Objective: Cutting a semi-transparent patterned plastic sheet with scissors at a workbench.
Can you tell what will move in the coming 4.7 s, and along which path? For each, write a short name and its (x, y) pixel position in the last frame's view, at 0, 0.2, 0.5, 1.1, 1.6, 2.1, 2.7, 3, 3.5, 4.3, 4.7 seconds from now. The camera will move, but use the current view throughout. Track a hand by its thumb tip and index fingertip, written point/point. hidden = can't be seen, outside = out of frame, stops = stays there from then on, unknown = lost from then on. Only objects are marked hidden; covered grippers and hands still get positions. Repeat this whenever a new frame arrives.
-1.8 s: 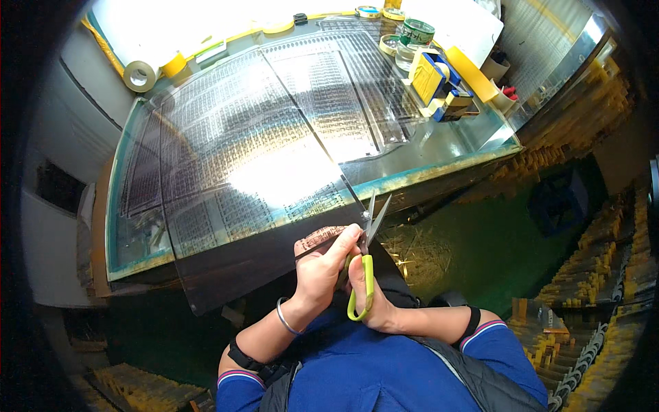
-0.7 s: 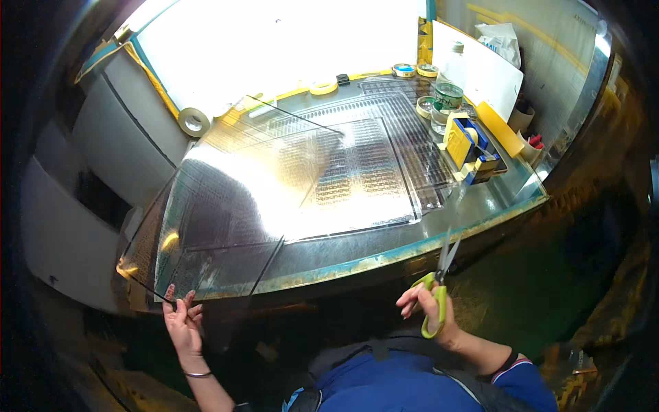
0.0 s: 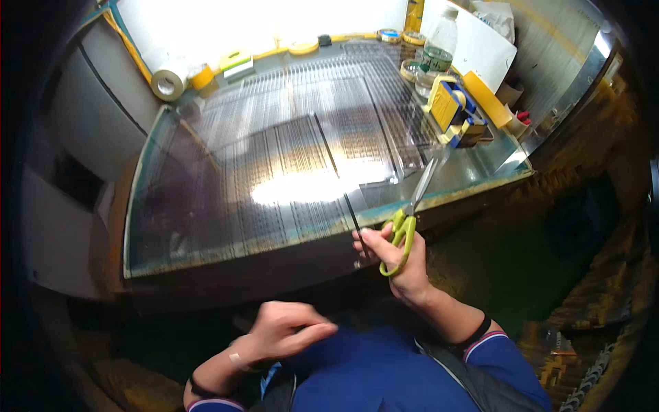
green-handled scissors: (408, 212) (408, 229) (389, 281) (376, 268) (378, 268) (383, 281) (386, 286) (382, 289) (385, 283) (390, 272) (396, 265)
patterned plastic sheet with black border: (252, 211) (252, 218) (255, 216) (261, 215) (263, 216) (259, 208) (257, 211) (255, 216) (257, 213) (264, 222) (271, 229)
left hand: (318, 319)/(317, 316) (340, 275)/(350, 270) (348, 243)/(356, 247) (365, 244)/(368, 249) (365, 248)/(369, 255) (357, 257)/(359, 259) (357, 263)/(358, 266) (356, 258)/(362, 262) (368, 268)/(369, 276) (381, 285)/(380, 298) (391, 297)/(390, 312)
right hand: (370, 234)/(376, 239) (385, 246)/(377, 252) (383, 292)/(368, 302) (363, 279)/(350, 282) (364, 282)/(354, 284) (370, 297)/(379, 306) (374, 303)/(389, 313) (371, 304)/(385, 317) (373, 298)/(384, 310) (381, 291)/(387, 298) (385, 282)/(388, 289)

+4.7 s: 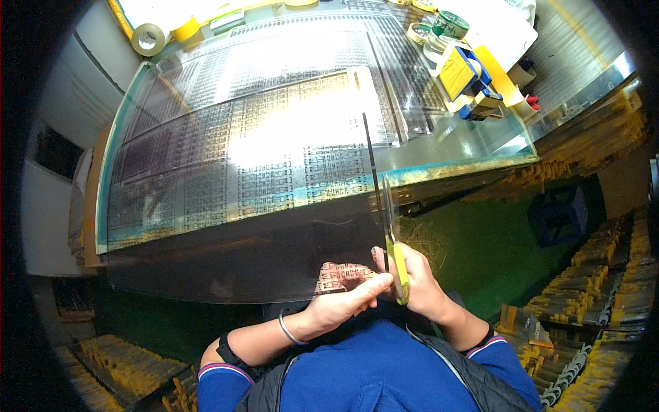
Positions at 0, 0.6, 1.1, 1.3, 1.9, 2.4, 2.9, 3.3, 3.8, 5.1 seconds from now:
green-handled scissors: (392, 239) (399, 228) (408, 218) (410, 214) (424, 193) (433, 176) (445, 160) (374, 237) (378, 236) (393, 247)
patterned plastic sheet with black border: (253, 191) (258, 195) (264, 202) (265, 204) (272, 211) (275, 210) (276, 203) (233, 142) (243, 151) (232, 152)
left hand: (387, 275)/(384, 292) (397, 291)/(393, 306) (402, 303)/(400, 317) (402, 306)/(400, 321) (408, 311)/(398, 331) (408, 320)/(403, 337) (397, 318)/(388, 328) (205, 262)/(218, 252) (358, 206)/(361, 215) (323, 237)/(327, 237)
right hand: (380, 258)/(382, 265) (385, 243)/(386, 256) (392, 230)/(394, 244) (394, 226)/(395, 240) (407, 202)/(405, 219) (422, 184)/(407, 195) (431, 169)/(421, 189) (359, 249)/(364, 266) (374, 247)/(349, 262) (383, 267)/(374, 275)

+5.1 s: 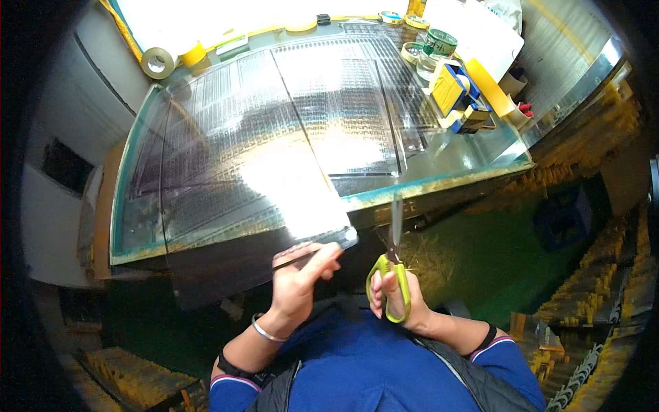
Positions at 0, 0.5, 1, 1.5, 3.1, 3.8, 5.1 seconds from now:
green-handled scissors: (392, 257) (405, 239) (421, 193) (424, 144) (470, 163) (341, 219) (385, 204)
patterned plastic sheet with black border: (242, 173) (154, 152) (258, 126) (260, 134) (296, 125) stops
clear plastic sheet with dotted pattern: hidden hidden hidden (96, 229) (105, 217) (163, 222) (202, 220)
left hand: (327, 249)/(331, 250) (129, 261)/(117, 249) (135, 185)/(128, 168) (188, 193)/(172, 169) (115, 257)/(117, 261) (289, 270)/(285, 246) (158, 250)/(172, 245)
right hand: (383, 276)/(377, 285) (383, 246)/(394, 245) (417, 203)/(431, 168) (423, 163)/(423, 132) (452, 147)/(441, 147) (322, 233)/(314, 240) (363, 231)/(365, 224)

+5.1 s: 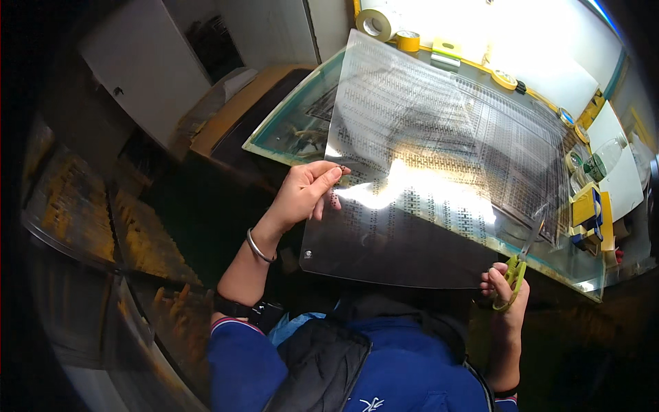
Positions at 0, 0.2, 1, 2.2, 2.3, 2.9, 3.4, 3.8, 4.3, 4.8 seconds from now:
green-handled scissors: (520, 260) (538, 254) (482, 303) (489, 289) (489, 289) (480, 307) (474, 306) (479, 304) (483, 301) (487, 299)
clear plastic sheet with dotted pattern: (412, 180) (431, 174) (448, 182) (455, 195) (455, 194) (461, 185) (447, 183) (446, 187) (441, 195) (437, 202)
left hand: (338, 171)/(347, 176) (324, 174)/(334, 174) (457, 245)/(460, 251) (496, 266)/(493, 273) (495, 266)/(491, 273) (483, 273)/(479, 275) (480, 271)/(479, 276) (480, 283)/(478, 286) (478, 297)/(475, 305) (475, 308)/(471, 316)
right hand: (497, 269)/(496, 266) (518, 255)/(514, 250) (471, 308)/(458, 311) (483, 288)/(462, 288) (483, 290)/(462, 290) (468, 313)/(463, 327) (461, 312)/(460, 330) (465, 307)/(463, 325) (472, 305)/(466, 317) (475, 303)/(468, 314)

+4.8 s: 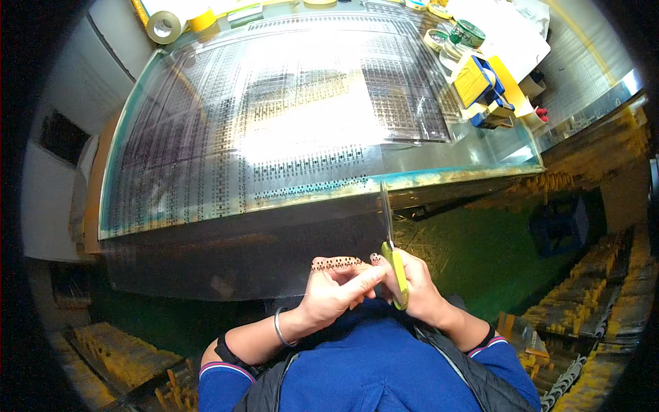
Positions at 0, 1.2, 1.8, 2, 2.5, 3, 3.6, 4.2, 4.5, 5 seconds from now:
green-handled scissors: (392, 246) (410, 222) (425, 200) (432, 197) (445, 181) (448, 185) (378, 255) (389, 232) (386, 234) (383, 252)
clear plastic sheet with dotted pattern: (254, 188) (267, 203) (281, 204) (283, 203) (288, 195) (296, 161) (249, 142) (275, 147) (272, 148) (260, 146)
left hand: (378, 272)/(380, 280) (396, 310)/(392, 317) (398, 320)/(391, 324) (397, 322)/(390, 327) (398, 323)/(390, 329) (295, 288)/(297, 297) (348, 199)/(360, 206) (379, 211)/(382, 215) (375, 211)/(378, 218) (347, 221)/(352, 224)
right hand: (379, 261)/(380, 272) (392, 232)/(397, 250) (410, 209)/(410, 229) (415, 205)/(413, 226) (430, 185)/(426, 211) (428, 193)/(425, 215) (364, 271)/(364, 287) (373, 239)/(359, 240) (371, 240)/(356, 247) (384, 262)/(372, 282)

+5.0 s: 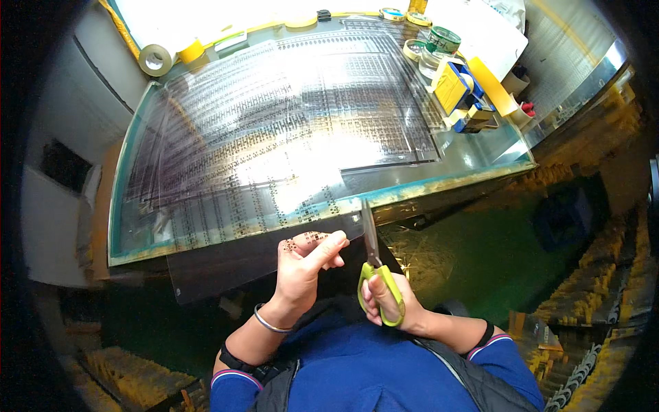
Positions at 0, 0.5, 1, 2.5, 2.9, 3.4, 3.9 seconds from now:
green-handled scissors: (375, 265) (398, 237) (442, 213) (386, 249) (384, 267) (406, 137) (421, 194)
clear plastic sheet with dotted pattern: (252, 175) (187, 154) (235, 139) (260, 189) (251, 193) (241, 191) (244, 171)
left hand: (338, 239)/(343, 241) (177, 247)/(163, 229) (120, 264)/(117, 247) (380, 227)/(382, 234) (366, 240)/(370, 246) (351, 312)/(356, 317) (192, 287)/(199, 282)
right hand: (375, 274)/(367, 294) (382, 251)/(372, 254) (417, 224)/(412, 229) (376, 255)/(355, 252) (380, 279)/(363, 290) (363, 165)/(372, 165) (370, 219)/(382, 216)

